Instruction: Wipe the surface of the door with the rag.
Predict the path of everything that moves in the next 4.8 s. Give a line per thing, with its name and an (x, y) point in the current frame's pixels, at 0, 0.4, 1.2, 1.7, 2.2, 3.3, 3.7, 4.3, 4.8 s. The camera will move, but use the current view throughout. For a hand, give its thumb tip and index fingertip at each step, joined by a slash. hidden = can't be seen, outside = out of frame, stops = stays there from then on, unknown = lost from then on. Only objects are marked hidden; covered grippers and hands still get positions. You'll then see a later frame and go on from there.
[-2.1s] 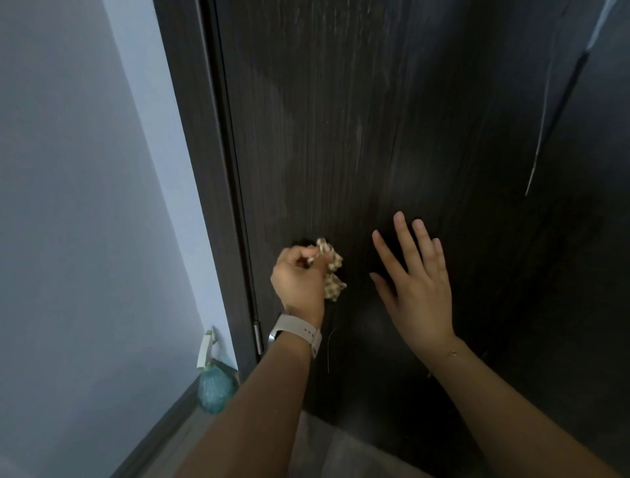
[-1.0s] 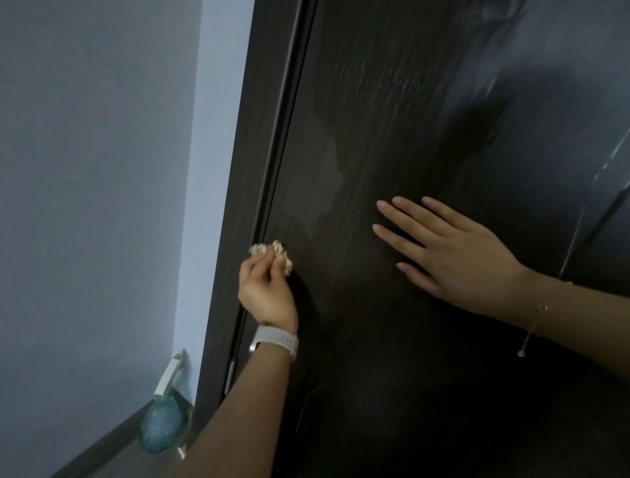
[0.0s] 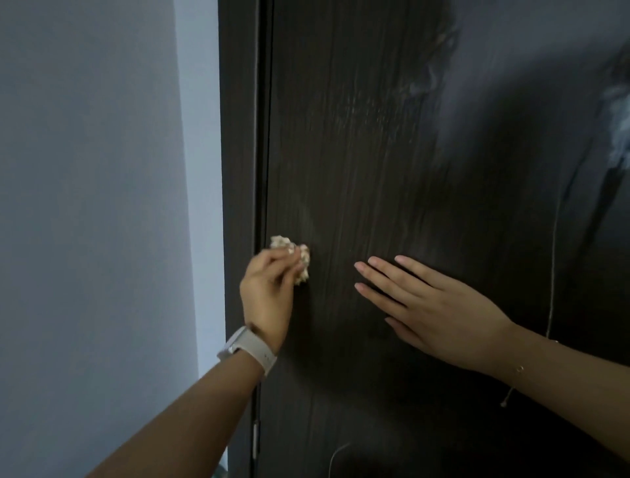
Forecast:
beige checkered rag: (294, 256) (298, 212) outside (335, 467) outside outside outside outside outside
left hand: (297, 266)/(300, 251) (304, 220)/(303, 203) (328, 473)/(322, 469) (327, 449)/(322, 448) (328, 464)/(326, 465) (321, 453)/(322, 457) (326, 468)/(326, 469) outside outside
right hand: (390, 318)/(365, 277) (386, 316)/(370, 278) (391, 465)/(383, 414) (391, 458)/(382, 413) (390, 458)/(382, 414) (392, 461)/(385, 416) (387, 473)/(380, 426) outside/(369, 458) outside/(368, 458)

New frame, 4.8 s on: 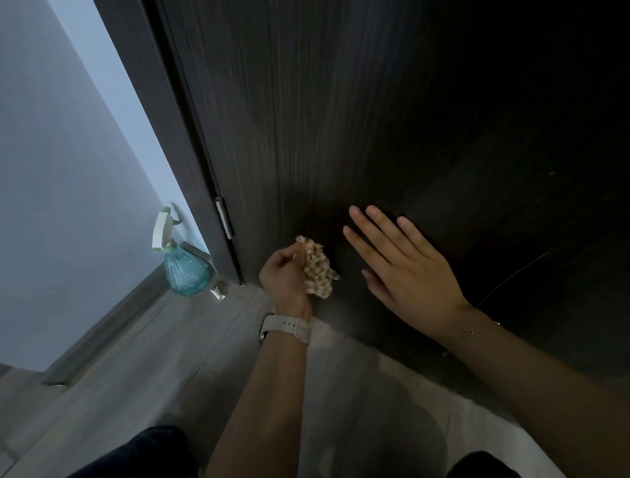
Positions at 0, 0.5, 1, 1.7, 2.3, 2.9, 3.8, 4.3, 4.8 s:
beige checkered rag: (316, 267) (322, 281) (317, 295) (323, 286) (320, 274) (322, 191) (316, 208) (318, 197) (317, 222)
left hand: (298, 255)/(302, 249) (307, 267)/(309, 263) (305, 280)/(306, 273) (308, 264)/(310, 264) (309, 255)/(308, 251) (305, 155)/(301, 159) (307, 172)/(306, 176) (309, 162)/(307, 166) (306, 189)/(302, 188)
right hand: (369, 259)/(354, 215) (366, 260)/(352, 214) (365, 260)/(352, 214) (364, 260)/(351, 216) (368, 261)/(351, 216) (429, 173)/(428, 90) (424, 169)/(430, 85) stops

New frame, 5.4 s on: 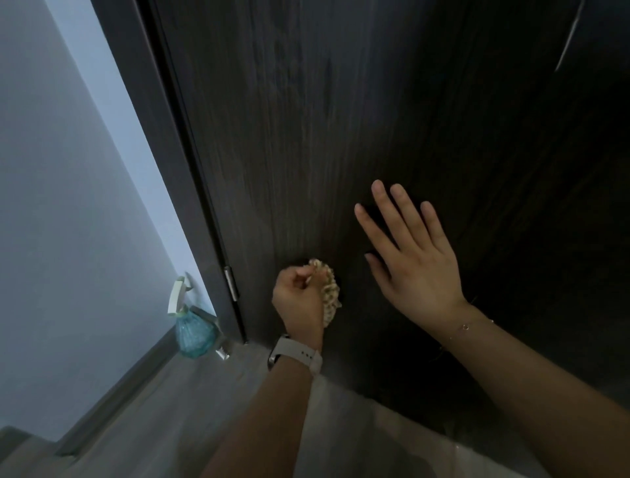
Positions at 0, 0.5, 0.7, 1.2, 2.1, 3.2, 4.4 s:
beige checkered rag: (328, 290) (315, 288) (312, 267) (301, 282) (273, 286) (318, 354) hidden
left hand: (320, 272)/(316, 273) (298, 270)/(309, 257) (260, 260)/(262, 246) (230, 251)/(195, 212) (215, 259)/(198, 219) (245, 294)/(214, 255) (235, 290)/(215, 257)
right hand: (377, 248)/(368, 199) (323, 294)/(308, 262) (335, 277)/(304, 246) (331, 299)/(307, 290) (290, 296)/(289, 290) (355, 372)/(347, 364) (278, 351)/(289, 352)

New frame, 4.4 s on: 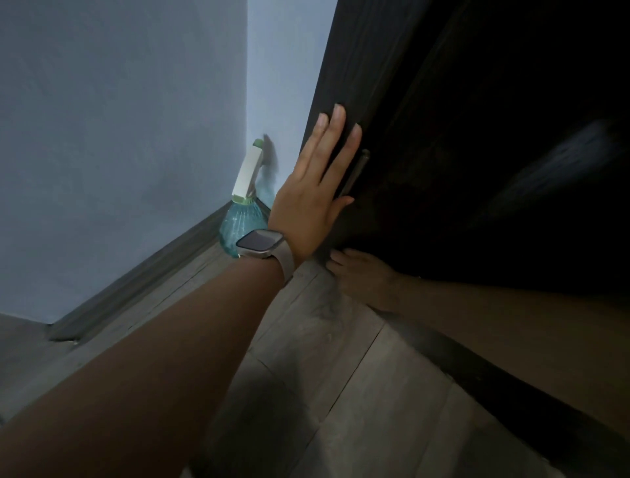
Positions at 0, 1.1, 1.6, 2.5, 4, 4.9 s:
beige checkered rag: hidden (491, 231) outside hidden hidden hidden
left hand: (349, 194)/(346, 124) (391, 144)/(398, 38) unknown
right hand: (359, 289)/(368, 293) (533, 276)/(495, 226) outside unknown

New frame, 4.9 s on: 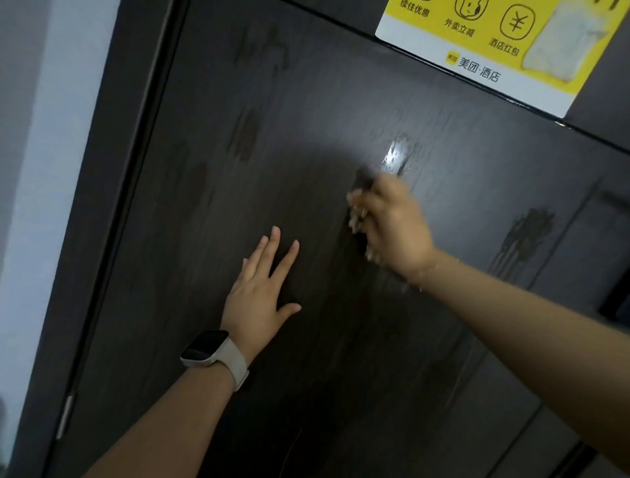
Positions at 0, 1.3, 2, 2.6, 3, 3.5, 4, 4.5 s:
beige checkered rag: (359, 221) (349, 207) (366, 110) (331, 78) (335, 267) (421, 208) (525, 140) (500, 135)
left hand: (301, 305)/(293, 238) (296, 283)/(270, 226) (296, 282)/(257, 222) (298, 281)/(261, 223) (290, 285)/(264, 228) (360, 292)/(330, 231) stops
right hand: (368, 210)/(361, 203) (350, 198)/(327, 186) (363, 84)/(353, 80) (337, 65)/(329, 53) (336, 267)/(314, 249) (430, 197)/(422, 180) (551, 141)/(538, 118) (523, 131)/(511, 113)

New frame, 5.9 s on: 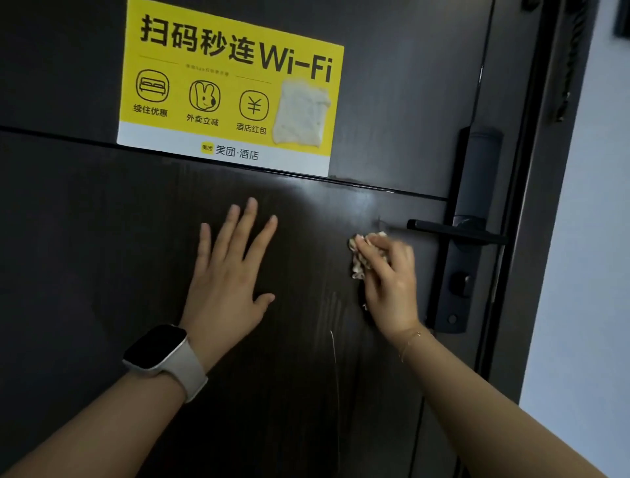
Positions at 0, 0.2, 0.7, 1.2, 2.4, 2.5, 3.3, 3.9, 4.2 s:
beige checkered rag: (362, 258) (388, 272) (396, 318) (393, 263) (380, 374) (377, 370) (333, 375) (334, 408) (338, 368)
left hand: (273, 299)/(267, 217) (322, 299)/(313, 218) (324, 307)/(311, 223) (322, 307)/(311, 222) (307, 381)/(288, 314) (299, 405)/(273, 338) stops
right hand: (376, 260)/(363, 233) (401, 278)/(396, 245) (371, 337)/(389, 299) (386, 288)/(390, 247) (373, 390)/(377, 358) (373, 376)/(375, 349) (334, 351)/(339, 339) (335, 382)/(332, 372) (342, 353)/(336, 343)

